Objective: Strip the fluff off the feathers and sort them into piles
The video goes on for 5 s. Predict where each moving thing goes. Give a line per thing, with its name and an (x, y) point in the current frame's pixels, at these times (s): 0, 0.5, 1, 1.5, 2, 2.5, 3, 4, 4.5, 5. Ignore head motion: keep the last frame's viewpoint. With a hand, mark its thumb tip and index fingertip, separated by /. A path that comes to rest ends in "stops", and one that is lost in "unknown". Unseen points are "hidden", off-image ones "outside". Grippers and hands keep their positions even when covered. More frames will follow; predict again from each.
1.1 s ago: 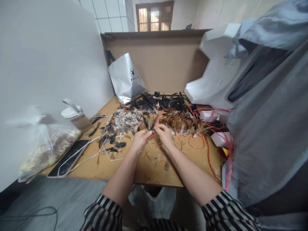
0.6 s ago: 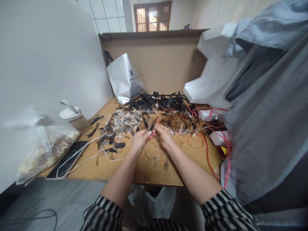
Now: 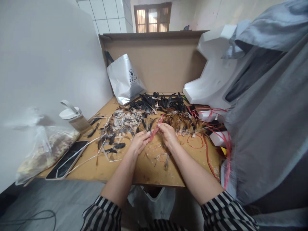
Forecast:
red plastic ribbon strip: (155, 131) (151, 133) (151, 138) (148, 133) (124, 134) (121, 149) (120, 145) stops
bunch of brown and black feathers: (148, 126) (148, 124) (145, 123) (140, 121) (117, 124) (115, 123) (145, 128) (144, 132) (160, 145) (141, 129)
left hand: (151, 134)/(151, 134) (151, 133)/(152, 133) (148, 131)/(149, 131) (143, 128)/(143, 128) (122, 132)/(122, 132) (124, 132)/(123, 133) (148, 137)/(150, 135) (150, 140)/(150, 144) (157, 150)/(155, 154) (144, 135)/(144, 137)
right hand: (158, 125)/(158, 126) (155, 126)/(154, 127) (153, 129)/(152, 131) (153, 129)/(153, 130) (162, 123)/(162, 123) (162, 122)/(162, 122) (158, 125)/(158, 125) (149, 135)/(147, 137) (148, 138)/(149, 140) (148, 135)/(149, 136)

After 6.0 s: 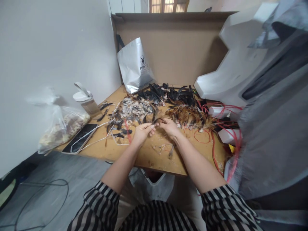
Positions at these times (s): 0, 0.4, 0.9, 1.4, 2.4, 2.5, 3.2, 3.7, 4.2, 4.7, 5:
bunch of brown and black feathers: (154, 120) (149, 121) (163, 131) (151, 120) (153, 121) (153, 121) (154, 120) (151, 121) stops
left hand: (154, 127)/(155, 129) (153, 128)/(153, 130) (158, 132)/(158, 134) (153, 126)/(153, 127) (152, 126)/(153, 129) (151, 125)/(153, 127) (150, 123)/(152, 125) (154, 128)/(154, 126) stops
right hand: (157, 124)/(156, 125) (153, 128)/(152, 129) (158, 127)/(158, 128) (154, 125)/(153, 126) (156, 124)/(157, 125) (156, 125)/(156, 125) (156, 125)/(155, 126) (156, 125)/(156, 126) (159, 122)/(157, 121) (157, 127)/(156, 128) (156, 129)/(155, 130)

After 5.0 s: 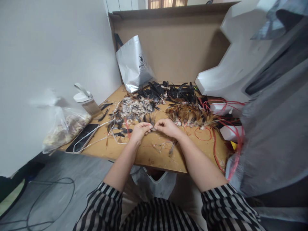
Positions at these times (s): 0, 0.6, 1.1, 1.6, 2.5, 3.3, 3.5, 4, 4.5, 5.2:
right hand: (156, 128)/(155, 129) (156, 126)/(153, 126) (155, 126)/(153, 127) (155, 127)/(154, 128) (160, 124)/(159, 123) (156, 122)/(155, 123) (156, 121)/(155, 122) (156, 121)/(156, 123) (156, 124)/(157, 126) (155, 127)/(157, 129)

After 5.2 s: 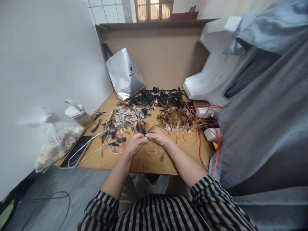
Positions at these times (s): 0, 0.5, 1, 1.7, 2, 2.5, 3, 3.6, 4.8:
bunch of brown and black feathers: (143, 128) (143, 127) (177, 118) (182, 120) (182, 120) hidden hidden hidden hidden
small tuft of grey-brown feathers: hidden hidden hidden hidden hidden (141, 133) (139, 129) (142, 125) (140, 126)
left hand: (146, 139)/(145, 139) (146, 136)/(146, 134) (144, 134)/(146, 133) (144, 133)/(145, 133) (143, 133)/(144, 132) (132, 129)/(133, 127) (127, 129)/(128, 128) (134, 134)/(133, 131) (138, 125)/(139, 124)
right hand: (147, 136)/(149, 137) (149, 128)/(151, 129) (181, 122)/(184, 127) (191, 122)/(192, 118) (182, 133)/(180, 132) (146, 139)/(145, 140) (142, 132)/(142, 133) (145, 125)/(147, 127) (145, 124)/(145, 126)

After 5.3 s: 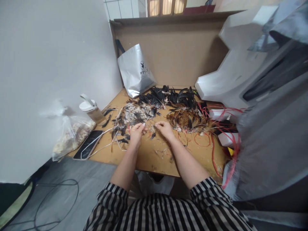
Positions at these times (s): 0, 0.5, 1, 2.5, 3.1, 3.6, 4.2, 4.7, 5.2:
small tuft of grey-brown feathers: (141, 121) (140, 123) (140, 123) (142, 126) stops
left hand: (145, 125)/(145, 126) (144, 128)/(142, 127) (145, 128)/(143, 128) (146, 129)/(145, 130) (147, 130)/(146, 131) (149, 131)/(149, 132) (150, 133)/(150, 132) (149, 131)/(150, 130) (149, 131)/(148, 132)
right hand: (155, 125)/(154, 126) (152, 131)/(153, 131) (157, 128)/(157, 129) (148, 128)/(149, 128) (151, 126)/(152, 128) (149, 128)/(150, 129) (149, 128)/(150, 130) (150, 126)/(153, 129) (152, 126)/(151, 125)

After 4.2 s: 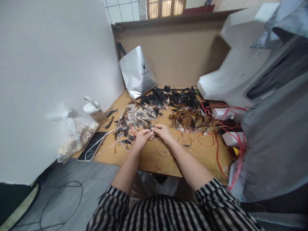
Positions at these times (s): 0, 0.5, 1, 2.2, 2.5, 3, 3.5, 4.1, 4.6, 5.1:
small tuft of grey-brown feathers: (147, 127) (149, 126) (147, 126) (145, 125) (145, 125) (145, 125) (146, 125) (147, 126) (143, 124) (142, 124)
left hand: (153, 133)/(153, 133) (152, 131)/(153, 131) (152, 131)/(151, 132) (149, 129)/(149, 130) (149, 129)/(149, 130) (149, 130)/(149, 131) (151, 131)/(152, 132) (151, 131)/(151, 132) (146, 128)/(146, 129) (143, 128)/(143, 128)
right hand: (152, 129)/(153, 131) (153, 126)/(156, 130) (155, 126)/(154, 125) (153, 127)/(152, 128) (151, 128)/(151, 130) (150, 129)/(151, 131) (152, 129)/(153, 129) (156, 125)/(156, 125) (161, 130)/(160, 131) (162, 130)/(161, 129)

